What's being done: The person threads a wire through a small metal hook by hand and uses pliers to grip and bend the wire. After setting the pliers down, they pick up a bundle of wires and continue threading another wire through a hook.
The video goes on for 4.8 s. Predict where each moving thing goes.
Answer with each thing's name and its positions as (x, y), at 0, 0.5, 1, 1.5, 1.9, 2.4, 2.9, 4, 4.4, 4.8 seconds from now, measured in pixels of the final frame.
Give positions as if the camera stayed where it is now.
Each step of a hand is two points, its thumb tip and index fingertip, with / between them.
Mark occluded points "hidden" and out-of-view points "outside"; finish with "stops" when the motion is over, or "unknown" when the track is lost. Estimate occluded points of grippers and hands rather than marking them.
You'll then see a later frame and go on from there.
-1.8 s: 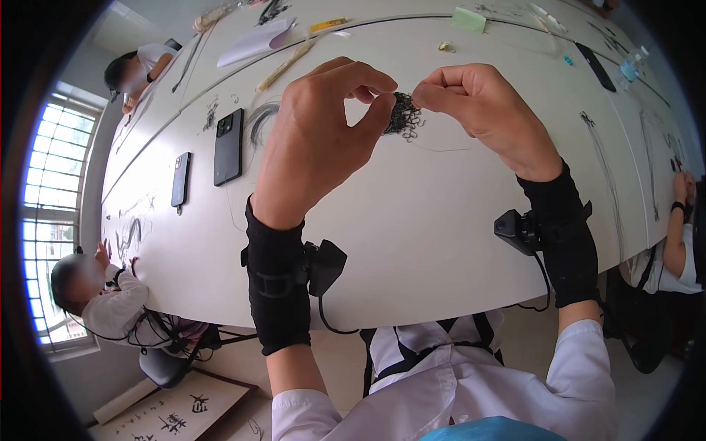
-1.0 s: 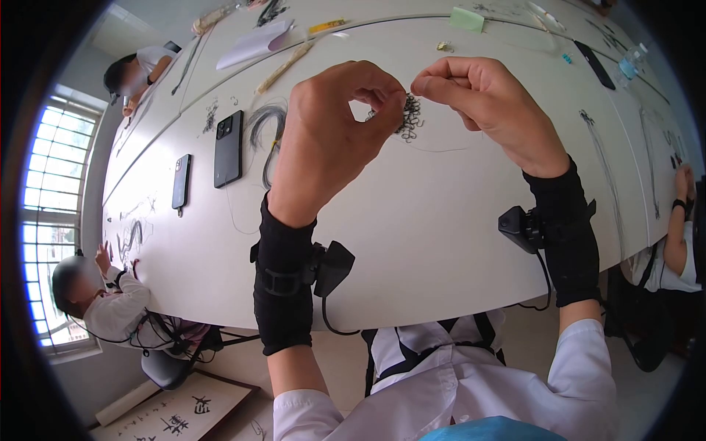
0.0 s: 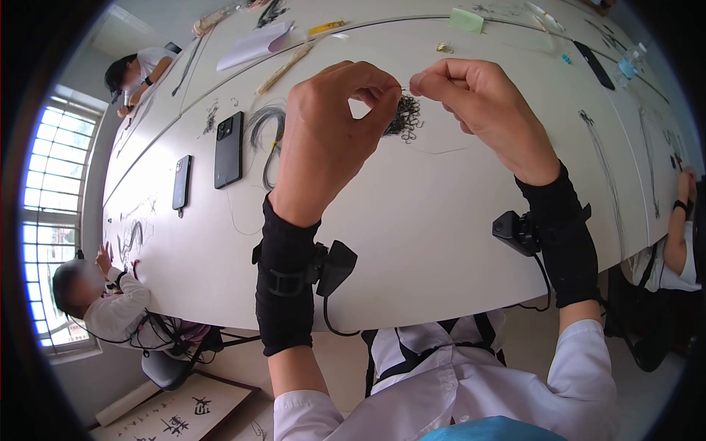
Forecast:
small metal hook: (403, 89) (407, 92) (406, 92) (408, 87) (396, 77) (417, 87) (411, 73) (405, 71) (424, 82) (421, 79)
thin wire strand: (443, 152) (447, 152) (448, 152) (447, 153) (436, 154) (446, 155) (444, 163) (443, 172) (448, 179) (448, 183)
left hand: (392, 94)/(388, 88) (395, 98)/(396, 89) (394, 98)/(394, 91) (400, 96)/(394, 91) (388, 87)/(382, 81) (407, 94)/(404, 87) (400, 82)/(395, 77) (395, 78)/(390, 74) (413, 87)/(405, 83) (410, 87)/(404, 82)
right hand: (416, 84)/(419, 93) (416, 92)/(413, 103) (416, 92)/(410, 103) (424, 75)/(412, 88) (412, 86)/(415, 86) (423, 75)/(420, 82) (423, 74)/(413, 87) (420, 87)/(425, 82) (428, 68)/(426, 68) (431, 71)/(426, 75)

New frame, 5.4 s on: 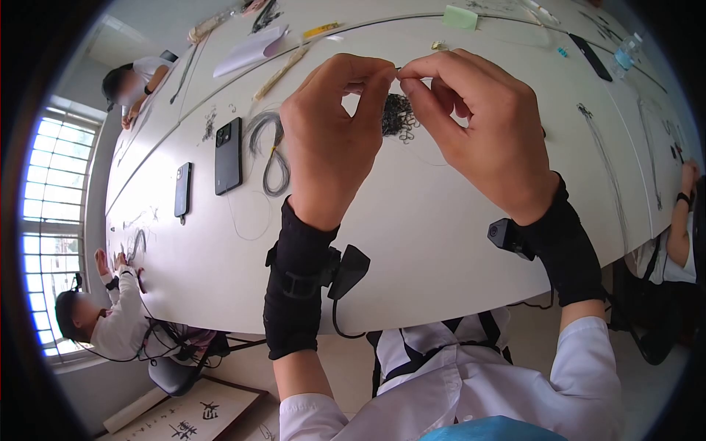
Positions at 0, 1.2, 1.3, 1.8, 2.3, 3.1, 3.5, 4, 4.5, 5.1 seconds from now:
small metal hook: (397, 68) (425, 81) (428, 82) (397, 64) (405, 69) (396, 60) (417, 77) (401, 62) (425, 79) (424, 81)
thin wire strand: (439, 165) (450, 160) (454, 129) (454, 153) (453, 143) (442, 148) (452, 144) (442, 141) (450, 145) (450, 147)
left hand: (387, 76)/(383, 72) (412, 89)/(404, 83) (410, 89)/(406, 82) (392, 77)/(383, 68) (402, 77)/(399, 67) (391, 68)/(382, 63) (407, 90)/(405, 79) (393, 74)/(386, 64) (414, 89)/(409, 81) (410, 88)/(406, 81)
right hand: (413, 90)/(420, 80) (421, 61)/(422, 62) (424, 64)/(417, 67) (411, 72)/(400, 79) (423, 60)/(412, 77) (402, 77)/(401, 76) (422, 66)/(425, 63) (415, 83)/(416, 85) (426, 63)/(424, 65) (425, 68)/(425, 67)

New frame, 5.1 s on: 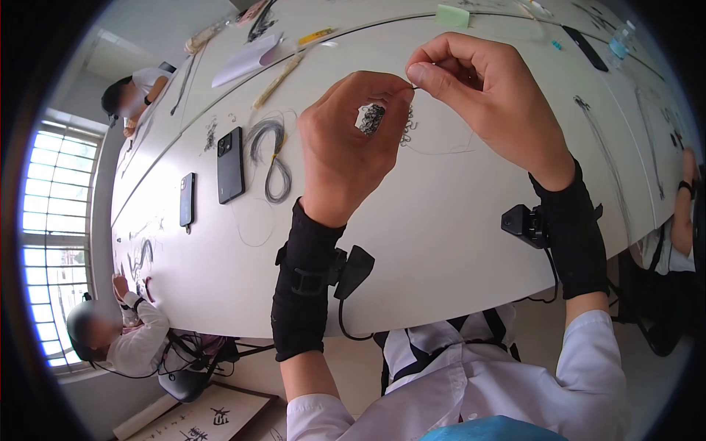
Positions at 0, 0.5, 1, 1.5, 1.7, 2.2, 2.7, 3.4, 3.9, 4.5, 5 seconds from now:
small metal hook: (415, 88) (394, 71) (419, 87) (396, 72) (393, 70) (390, 68) (420, 89) (398, 74) (383, 66) (392, 67) (393, 80)
thin wire strand: (443, 152) (435, 134) (445, 150) (438, 147) (436, 141) (422, 127) (442, 143) (434, 152) (430, 160) (439, 146) (446, 146)
left hand: (402, 96)/(397, 90) (384, 82)/(376, 76) (405, 99)/(400, 92) (383, 83)/(377, 76) (383, 83)/(374, 74) (376, 79)/(370, 72) (407, 98)/(402, 92) (393, 88)/(382, 79) (377, 78)/(372, 75) (377, 77)/(387, 70) (375, 72)/(388, 71)
right hand: (414, 76)/(416, 74) (406, 92)/(405, 93) (420, 69)/(417, 68) (405, 87)/(402, 92) (402, 90)/(399, 93) (409, 95)/(415, 92) (422, 75)/(427, 75) (411, 86)/(396, 75) (399, 89)/(379, 90) (408, 75)/(396, 89) (399, 83)/(402, 87)

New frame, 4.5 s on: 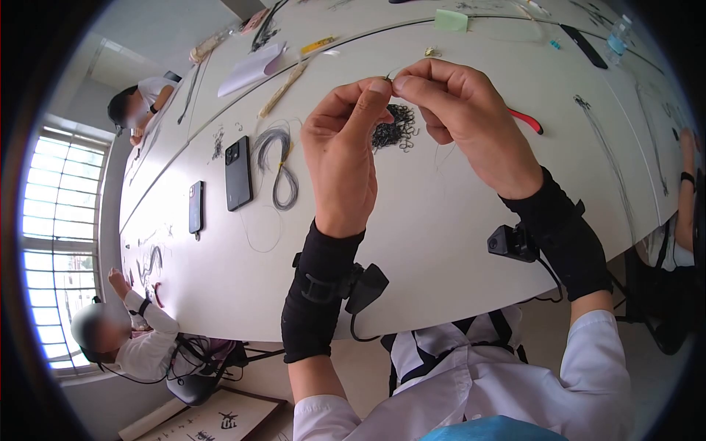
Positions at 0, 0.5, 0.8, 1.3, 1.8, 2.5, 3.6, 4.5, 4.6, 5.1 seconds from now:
small metal hook: (389, 78) (391, 90) (388, 98) (375, 91) (397, 92) (399, 94) (376, 88) (377, 95) (373, 100) (376, 91)
thin wire strand: (437, 152) (444, 152) (439, 149) (427, 90) (428, 134) (432, 138) (384, 97) (419, 49) (440, 38) (403, 82)
red-handled pliers: (522, 117) (522, 117) (522, 117) hidden hidden hidden (422, 108) (502, 65) (545, 57) (487, 118)
left hand: (375, 89)/(385, 81) (373, 84)/(386, 82) (377, 93)/(384, 95) (359, 84)/(371, 88) (390, 93)/(395, 99) (388, 96)/(398, 101) (363, 82)/(370, 85) (365, 86)/(375, 93) (360, 87)/(369, 93) (362, 83)/(368, 87)
right hand: (404, 85)/(395, 98) (397, 93)/(400, 97) (396, 95)/(396, 102) (417, 63)/(417, 61) (406, 80)/(409, 80) (413, 77)/(413, 87) (430, 126)/(429, 121) (501, 65)/(484, 76) (545, 47)/(523, 58) (498, 102)/(468, 125)

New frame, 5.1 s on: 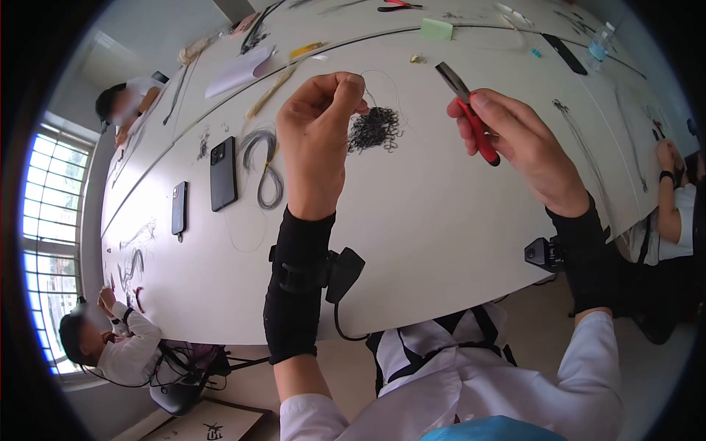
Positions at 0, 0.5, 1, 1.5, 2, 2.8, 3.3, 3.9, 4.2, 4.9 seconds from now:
small metal hook: (366, 88) (372, 80) (370, 84) (364, 87) (371, 72) (388, 86) (394, 85) (358, 76) stops
thin wire strand: (392, 80) (375, 88) (433, 38) (419, 49) (406, 95) (375, 58) (433, 119) (406, 90) (377, 84) (378, 93)
red-handled pliers: (469, 111) (417, 106) (551, 43) (615, 62) (542, 113) (413, 63) (417, 56) (500, 78) (440, 74) (413, 98)
left hand: (354, 79)/(359, 84) (364, 81)/(367, 86) (362, 83)/(366, 87) (357, 88)/(362, 91) (352, 78)/(374, 84) (374, 88)/(389, 96) (374, 86)/(394, 92) (345, 79)/(364, 90) (345, 80)/(366, 90) (353, 74)/(360, 80)
right hand: (479, 98)/(451, 120) (412, 102)/(399, 129) (561, 24)/(526, 28) (624, 49)/(602, 40) (533, 114)/(537, 120) (404, 82)/(391, 68) (407, 79)/(397, 63) (494, 79)/(510, 87) (436, 81)/(442, 84) (403, 81)/(404, 126)

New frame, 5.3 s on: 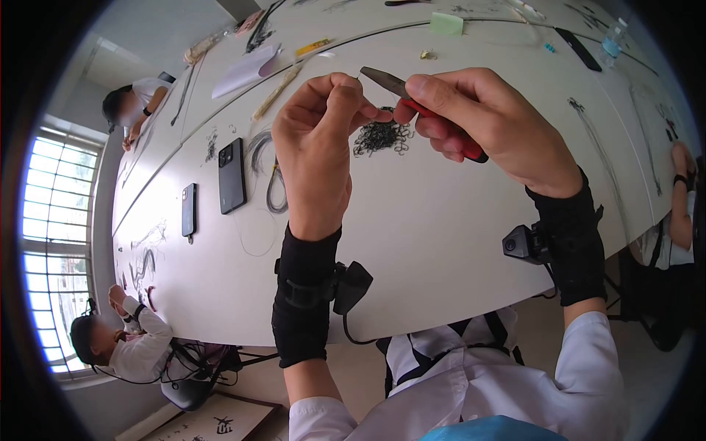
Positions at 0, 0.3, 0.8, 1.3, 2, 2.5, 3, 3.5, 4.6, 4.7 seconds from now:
small metal hook: (359, 76) (375, 73) (397, 82) (404, 89) (407, 97) (341, 66) (343, 68) (341, 74) (403, 91) (404, 94)
thin wire strand: (381, 97) (379, 66) hidden hidden (423, 164) hidden hidden hidden (258, 252) (258, 253)
red-handled pliers: (419, 104) (407, 80) (423, 70) (427, 72) (421, 78) (399, 92) (393, 96) (391, 100) (432, 62) (432, 63)
left hand: (349, 81)/(360, 85) (359, 82)/(375, 76) (379, 88)/(393, 85) (388, 101)/(385, 82) (390, 110)/(389, 96) (338, 79)/(330, 78) (341, 78)/(334, 80) (340, 83)/(332, 86) (392, 107)/(386, 89) (392, 107)/(386, 94)
right hand: (409, 84)/(409, 132) (399, 87)/(380, 94) (415, 81)/(395, 79) (427, 79)/(397, 80) (424, 81)/(396, 93) (393, 93)/(397, 117) (387, 103)/(397, 118) (383, 106)/(399, 123) (418, 80)/(399, 67) (415, 84)/(398, 70)

